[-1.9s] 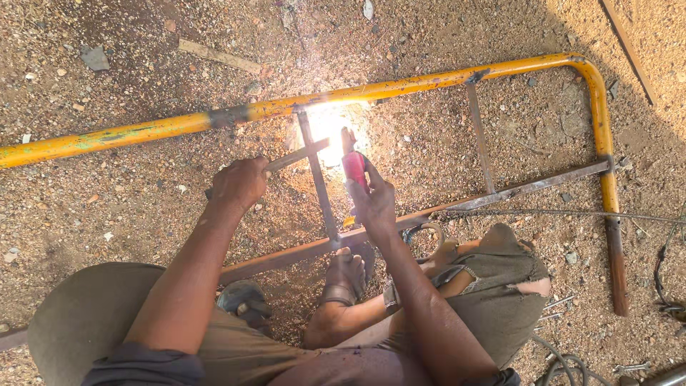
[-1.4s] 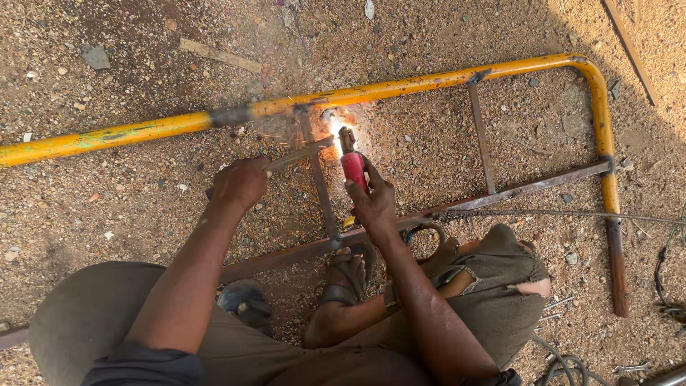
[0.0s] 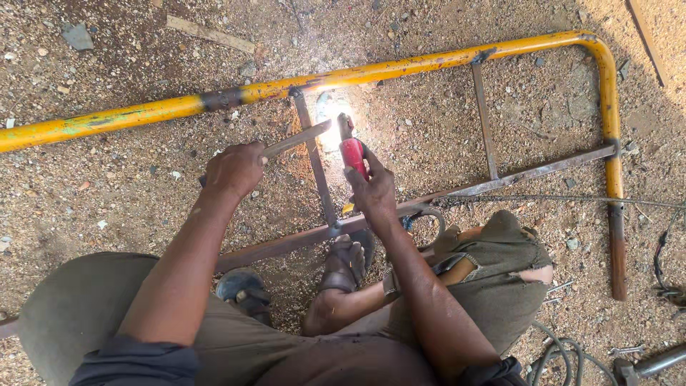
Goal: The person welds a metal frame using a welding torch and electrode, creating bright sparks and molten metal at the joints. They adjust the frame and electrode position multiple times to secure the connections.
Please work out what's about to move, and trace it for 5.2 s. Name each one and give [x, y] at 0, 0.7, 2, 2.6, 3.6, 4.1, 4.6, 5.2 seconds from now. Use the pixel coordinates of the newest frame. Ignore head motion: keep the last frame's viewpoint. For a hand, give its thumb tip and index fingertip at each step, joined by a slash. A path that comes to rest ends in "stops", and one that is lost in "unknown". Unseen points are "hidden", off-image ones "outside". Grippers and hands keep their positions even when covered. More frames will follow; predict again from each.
red electrode holder: [352, 151] [361, 145] [350, 144] [351, 148] [412, 159] [482, 204] stops
short flat metal bar: [269, 151] [269, 150] [268, 153] [274, 152] [281, 168] [295, 167] stops
welding electrode rod: hidden hidden hidden hidden hidden hidden [440, 306] [474, 356]
left hand: [260, 159]/[260, 159] [252, 158]/[263, 157] [264, 157]/[260, 157] [257, 161]/[266, 161] [255, 180]/[252, 169] unknown
right hand: [348, 170]/[360, 145] [359, 160]/[369, 144] [349, 156]/[353, 137] [351, 159]/[355, 159] [389, 156]/[408, 148] [409, 151]/[423, 131] [441, 304]/[450, 311] [448, 325]/[449, 327]

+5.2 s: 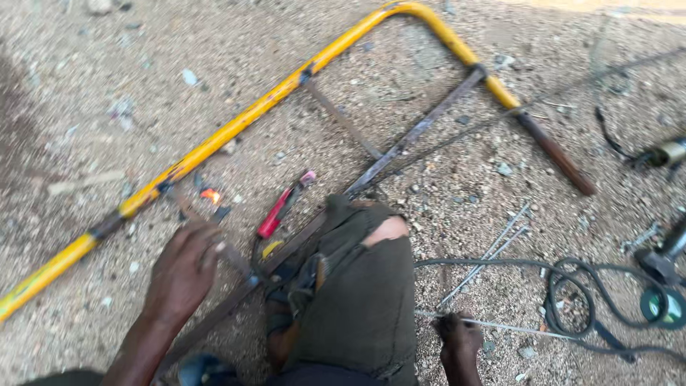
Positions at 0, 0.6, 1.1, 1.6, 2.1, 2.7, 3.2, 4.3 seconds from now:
red electrode holder: [282, 208] [282, 208] [281, 206] [178, 156] [303, 131] [451, 230] [376, 245] [396, 247]
welding electrode rod: [493, 325] [36, 241] [168, 295] [226, 110] [290, 91] [166, 281] [283, 318] [234, 303]
left hand: [219, 247]/[219, 226] [105, 250]/[119, 235] [188, 272]/[194, 259] [250, 160]/[249, 141] [286, 141]/[286, 130] [211, 263]/[225, 254] [307, 310]/[297, 304] [292, 279]/[300, 257]
right hand: [453, 307]/[456, 308] [270, 185]/[274, 171] [297, 185]/[304, 189] [272, 130]/[269, 112] [298, 145]/[303, 110] [460, 261]/[454, 239] [414, 267]/[410, 242] [413, 282]/[415, 237]

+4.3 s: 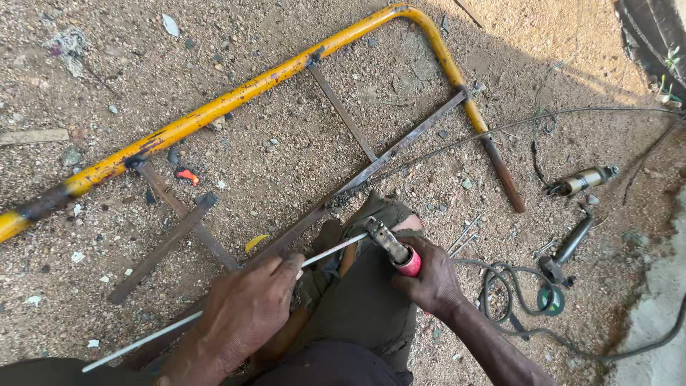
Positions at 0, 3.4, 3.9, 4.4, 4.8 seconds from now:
red electrode holder: [399, 253] [346, 153] [193, 227] [173, 270] [182, 264]
short flat metal bar: [163, 248] [70, 362] [66, 358] [63, 353] [36, 323]
welding electrode rod: [225, 303] [173, 74] [107, 291] [66, 359] [67, 359]
left hand: [291, 279]/[296, 255] [37, 342]/[36, 350] unknown
right hand: [400, 282]/[401, 240] [328, 131]/[339, 119] [225, 258]/[201, 186] [204, 296]/[152, 235] [207, 294]/[162, 231]

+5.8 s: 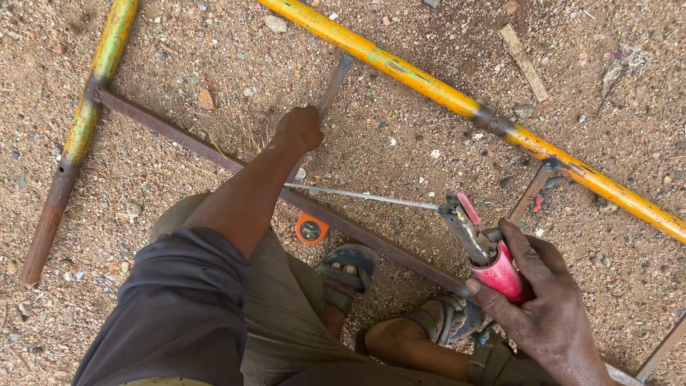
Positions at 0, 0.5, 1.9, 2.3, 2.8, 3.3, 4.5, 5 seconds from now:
red electrode holder: [486, 257] [489, 257] [488, 258] [485, 255] [483, 257] [480, 258] [626, 259] [548, 266]
welding electrode rod: [362, 195] [365, 196] [364, 198] [364, 195] [361, 196] [360, 199] [484, 149] [452, 129]
right hand: [471, 290]/[507, 227] [474, 289]/[511, 226] [474, 288]/[507, 226] [472, 286]/[507, 223] [468, 286]/[505, 222] [467, 289]/[502, 225] [587, 282]/[653, 239] [527, 275]/[614, 240]

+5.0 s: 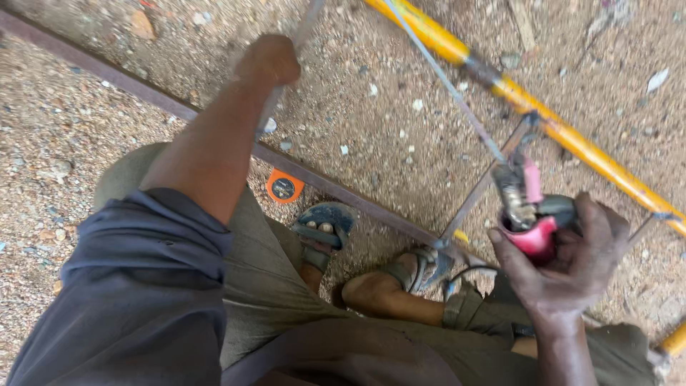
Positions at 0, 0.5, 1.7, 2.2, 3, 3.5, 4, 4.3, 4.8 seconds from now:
red electrode holder: [525, 220] [457, 229] [409, 205] [404, 203] [406, 199] [404, 200] [399, 195] [399, 195] [404, 200]
short flat metal bar: [287, 62] [294, 56] stops
welding electrode rod: [442, 77] [384, 91] [351, 85] stops
right hand: [503, 228]/[592, 195] [452, 230]/[511, 212] [421, 223]/[437, 193] [418, 223]/[429, 194] [414, 218]/[428, 188] [416, 219]/[430, 189] [412, 213]/[423, 184] [411, 210]/[425, 184] [416, 217]/[431, 190]

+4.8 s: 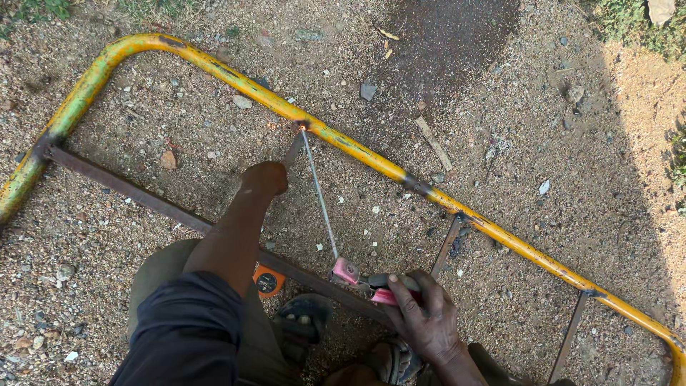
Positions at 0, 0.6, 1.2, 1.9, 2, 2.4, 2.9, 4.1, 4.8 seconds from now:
red electrode holder: [372, 288] [372, 285] [396, 277] [358, 260] [358, 261] [360, 265] [359, 261] stops
welding electrode rod: [320, 194] [323, 196] [338, 186] [313, 181] stops
left hand: [279, 185]/[278, 177] [282, 177]/[276, 175] [273, 156]/[268, 158] [301, 218]/[347, 231] [304, 217]/[349, 229] [308, 217]/[349, 231] [352, 254]/[347, 254] [338, 271]/[336, 273] [337, 277]/[330, 278]
right hand: [385, 305]/[392, 276] [387, 301]/[391, 273] [390, 290]/[419, 262] [365, 282]/[379, 248] [366, 280]/[379, 247] [367, 283]/[383, 252] [370, 282]/[383, 251] [366, 279]/[378, 248] [365, 284]/[378, 252]

